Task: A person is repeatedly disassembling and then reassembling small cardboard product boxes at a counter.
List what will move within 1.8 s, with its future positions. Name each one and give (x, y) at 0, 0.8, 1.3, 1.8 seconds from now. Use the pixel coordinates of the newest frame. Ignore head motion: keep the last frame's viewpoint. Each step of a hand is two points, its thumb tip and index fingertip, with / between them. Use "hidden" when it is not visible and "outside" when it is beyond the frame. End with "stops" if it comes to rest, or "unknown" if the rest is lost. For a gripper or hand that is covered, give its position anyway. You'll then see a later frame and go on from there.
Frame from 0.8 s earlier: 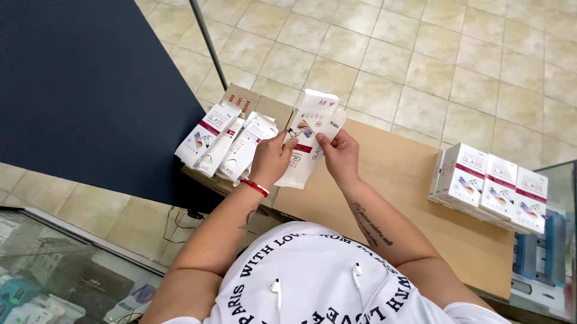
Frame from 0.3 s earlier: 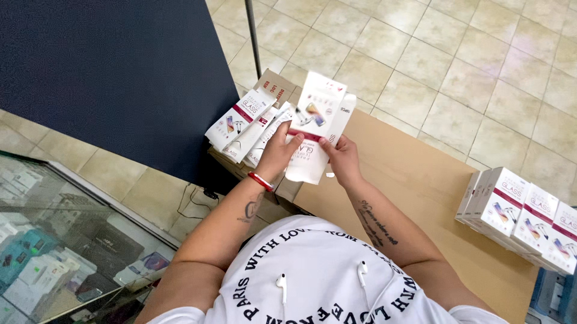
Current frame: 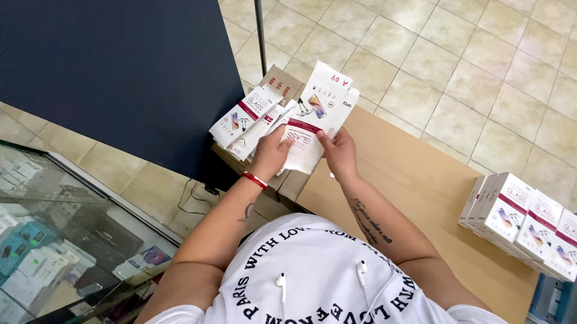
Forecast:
flattened white screen protector box: (316, 119) (238, 109) (238, 109) hidden
left hand: (290, 140)/(293, 126) (282, 137)/(278, 117) (434, 211)/(441, 207) (491, 247)/(512, 238)
right hand: (320, 131)/(328, 128) (367, 172)/(365, 160) (489, 235)/(492, 224) (544, 278)/(573, 260)

